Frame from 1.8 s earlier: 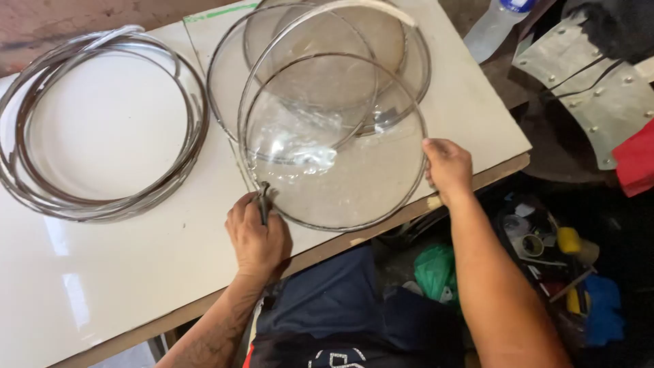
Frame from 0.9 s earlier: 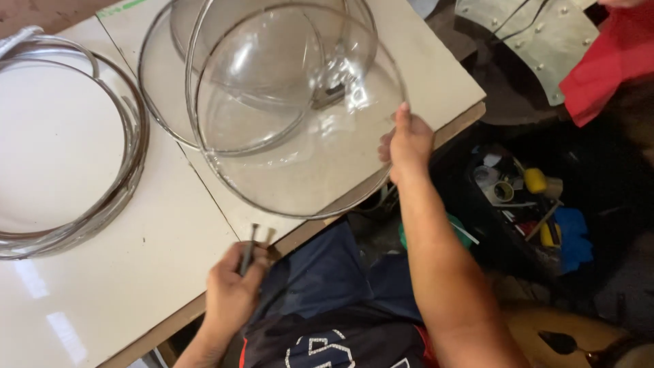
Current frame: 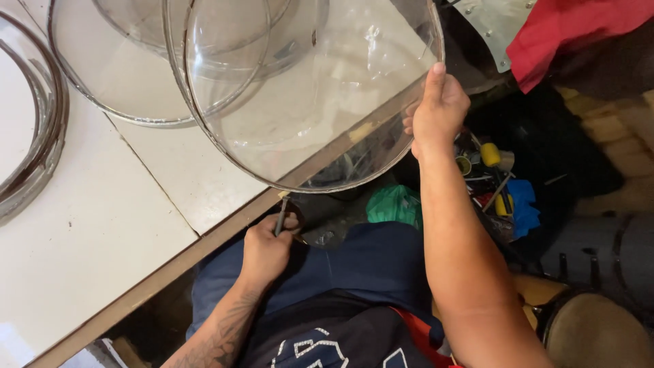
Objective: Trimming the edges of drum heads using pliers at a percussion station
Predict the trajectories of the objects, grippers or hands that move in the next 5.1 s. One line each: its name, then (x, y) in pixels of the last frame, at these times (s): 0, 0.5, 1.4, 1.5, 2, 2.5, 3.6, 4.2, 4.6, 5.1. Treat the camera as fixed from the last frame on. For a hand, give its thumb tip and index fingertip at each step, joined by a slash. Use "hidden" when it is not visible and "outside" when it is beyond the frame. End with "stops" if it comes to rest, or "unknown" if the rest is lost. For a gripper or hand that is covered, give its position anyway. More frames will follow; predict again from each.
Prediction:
clear torn drum head with metal rim: (314, 61) (322, 67) (326, 67) (327, 69) (328, 72) (329, 71) (335, 76) (326, 72) (331, 75) (301, 112)
dark metal pliers: (281, 217) (286, 214) (286, 209) (286, 209) (284, 210) (284, 214) (291, 212) (294, 213) (291, 213) (211, 197)
left hand: (285, 234)/(297, 224) (288, 235)/(302, 221) (289, 218)/(291, 227) (290, 219)/(290, 231) (284, 223)/(276, 234) (282, 231)/(283, 239) (295, 219)/(295, 229) (297, 222)/(295, 231) (293, 229)/(300, 230) (226, 210)/(229, 194)
right hand: (442, 63)/(425, 95) (456, 76)/(434, 102) (461, 88)/(436, 111) (463, 90)/(437, 114) (457, 85)/(438, 112) (454, 83)/(437, 110) (467, 104)/(441, 127) (450, 80)/(435, 109) (451, 85)/(436, 116) (403, 123)/(387, 132)

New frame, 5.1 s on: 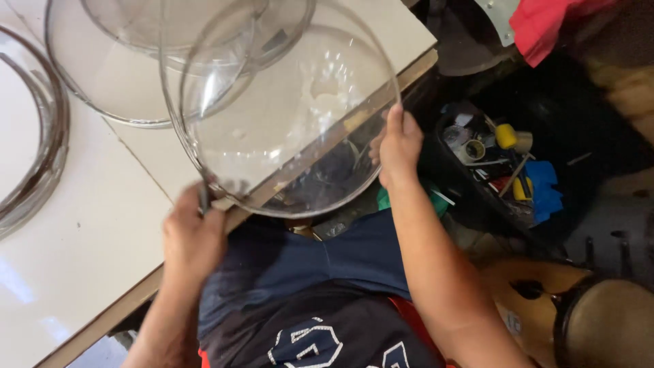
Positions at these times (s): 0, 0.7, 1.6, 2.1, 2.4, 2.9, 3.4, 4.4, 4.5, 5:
clear torn drum head with metal rim: (290, 106) (274, 139) (282, 101) (282, 113) (281, 122) (276, 117) (311, 63) (347, 55) (336, 52) (293, 23)
dark metal pliers: (204, 196) (176, 143) (111, 124) (104, 111) (122, 115) (115, 122) (119, 121) (267, 215) (248, 214) (228, 215)
left hand: (219, 208)/(223, 193) (179, 156)/(176, 160) (145, 127)/(146, 132) (147, 110)/(142, 123) (174, 116)/(154, 130) (164, 121)/(151, 138) (153, 119)/(151, 133) (267, 236)/(281, 223) (250, 237)/(264, 218) (223, 239)/(241, 229)
right hand: (399, 112)/(383, 121) outside/(318, 2) (404, 19)/(388, 39) (415, 56)/(398, 67) (406, 67)/(390, 78) (403, 72)/(388, 88) (452, 22)/(429, 45) outside/(497, 15) outside/(493, 8) outside/(440, 5)

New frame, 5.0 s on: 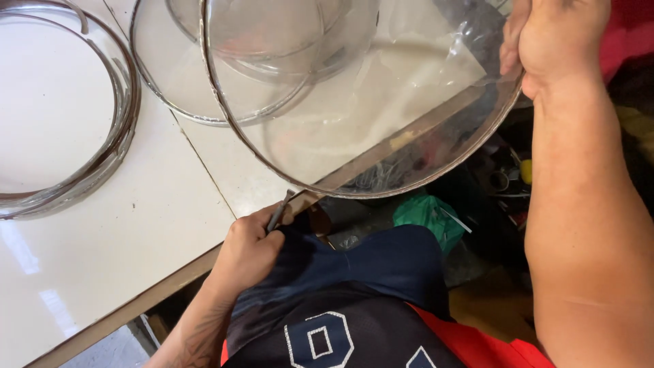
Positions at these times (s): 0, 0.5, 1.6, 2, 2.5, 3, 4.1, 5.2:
clear torn drum head with metal rim: (366, 43) (349, 60) outside outside outside outside outside outside
dark metal pliers: (278, 213) (270, 221) (296, 116) (297, 110) (293, 109) (294, 112) (286, 109) (291, 113)
left hand: (272, 235)/(287, 228) (266, 246)/(284, 234) (306, 127)/(310, 131) (290, 130)/(310, 112) (285, 131)/(305, 101) (289, 129)/(307, 106) (287, 121)/(298, 117) (292, 121)/(282, 135)
right hand: outside/(514, 44) outside/(496, 47) outside outside outside outside outside outside

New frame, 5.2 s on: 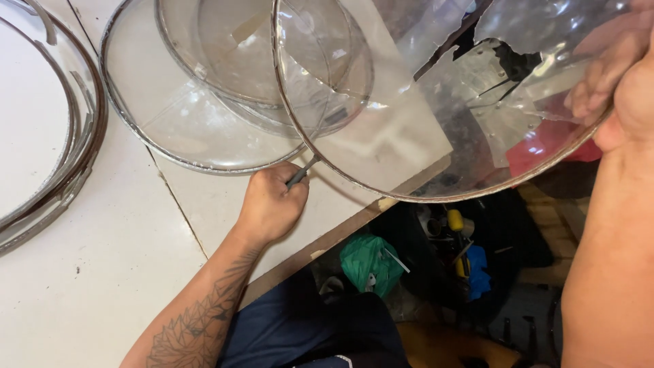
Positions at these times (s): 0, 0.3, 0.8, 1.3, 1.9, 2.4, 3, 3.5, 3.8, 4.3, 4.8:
clear torn drum head with metal rim: (450, 41) (452, 40) (438, 42) (449, 32) (446, 32) (448, 38) (310, 145) (276, 149) (295, 126) (293, 151) (301, 166)
dark metal pliers: (299, 175) (300, 174) (301, 176) (305, 178) (302, 175) (302, 175) (167, 162) (225, 286) (274, 288) (294, 296) (303, 304)
left hand: (299, 182)/(287, 197) (300, 183)/(291, 197) (304, 186)/(316, 181) (301, 193)/(319, 181) (300, 192)/(314, 180) (304, 191)/(317, 180) (205, 167)/(193, 181) (246, 290)/(240, 302) (288, 293)/(287, 313) (305, 300)/(305, 315) (312, 314)/(314, 323)
right hand: (648, 25)/(608, 86) (653, 5)/(608, 16) outside/(617, 15) outside/(624, 11) outside/(624, 18) (630, 67)/(634, 108) (414, 88)/(397, 101) (366, 97)/(369, 122) (384, 65)/(381, 85) (376, 91)/(372, 107) (382, 105)/(377, 115)

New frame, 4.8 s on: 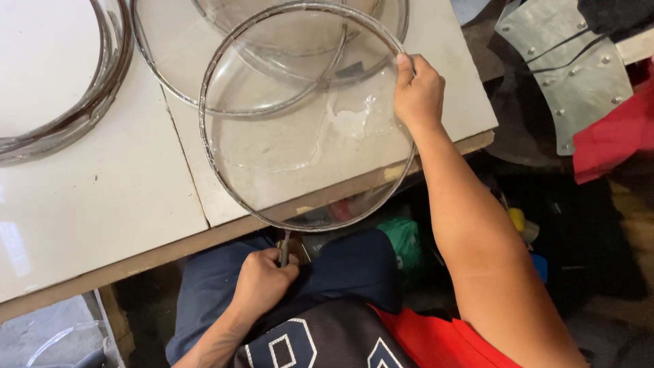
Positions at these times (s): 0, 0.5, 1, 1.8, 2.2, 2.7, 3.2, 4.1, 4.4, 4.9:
clear torn drum head with metal rim: (309, 117) (312, 117) (314, 115) (315, 113) (315, 113) (323, 118) (320, 128) (322, 128) stops
dark metal pliers: (284, 250) (275, 260) (276, 254) (279, 248) (277, 252) (274, 253) (276, 262) stops
left hand: (292, 262)/(290, 271) (276, 279)/(282, 279) (280, 271)/(281, 277) (283, 261)/(276, 273) (281, 265)/(270, 276) (276, 273)/(281, 271) (277, 279)/(270, 288) (283, 267)/(272, 282) (281, 268)/(276, 279) (278, 271)/(279, 274)
right hand: (403, 53)/(399, 68) (425, 57)/(421, 70) (436, 64)/(433, 76) (442, 67)/(438, 80) (437, 65)/(431, 72) (441, 70)/(433, 84) (438, 83)/(428, 101) (446, 99)/(434, 112) (448, 98)/(436, 112) (440, 91)/(428, 107)

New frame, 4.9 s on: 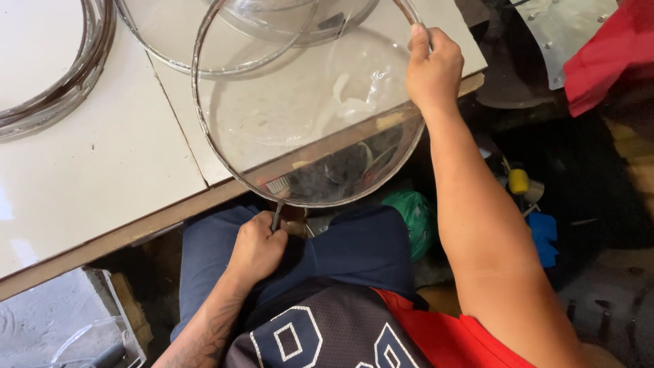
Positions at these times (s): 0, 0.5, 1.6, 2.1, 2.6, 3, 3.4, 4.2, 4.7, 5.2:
clear torn drum head with metal rim: (312, 86) (306, 88) (306, 81) (308, 83) (300, 81) (296, 77) (295, 72) (304, 82) (301, 74) (305, 73)
dark metal pliers: (276, 219) (276, 226) (272, 219) (265, 225) (271, 220) (271, 214) (271, 215) (260, 217) (261, 211) (240, 214)
left hand: (281, 230)/(282, 235) (276, 244)/(272, 251) (275, 232)/(273, 245) (269, 242)/(279, 238) (275, 233)/(274, 244) (274, 224)/(269, 238) (273, 224)/(270, 240) (266, 228)/(257, 244) (260, 226)/(254, 240) (244, 227)/(249, 230)
right hand: (420, 26)/(412, 49) (423, 29)/(414, 50) (430, 28)/(420, 50) (425, 27)/(415, 50) (415, 23)/(407, 48) (419, 25)/(410, 48) (421, 22)/(412, 44) (420, 26)/(411, 52) (419, 17)/(410, 44) (422, 11)/(412, 39)

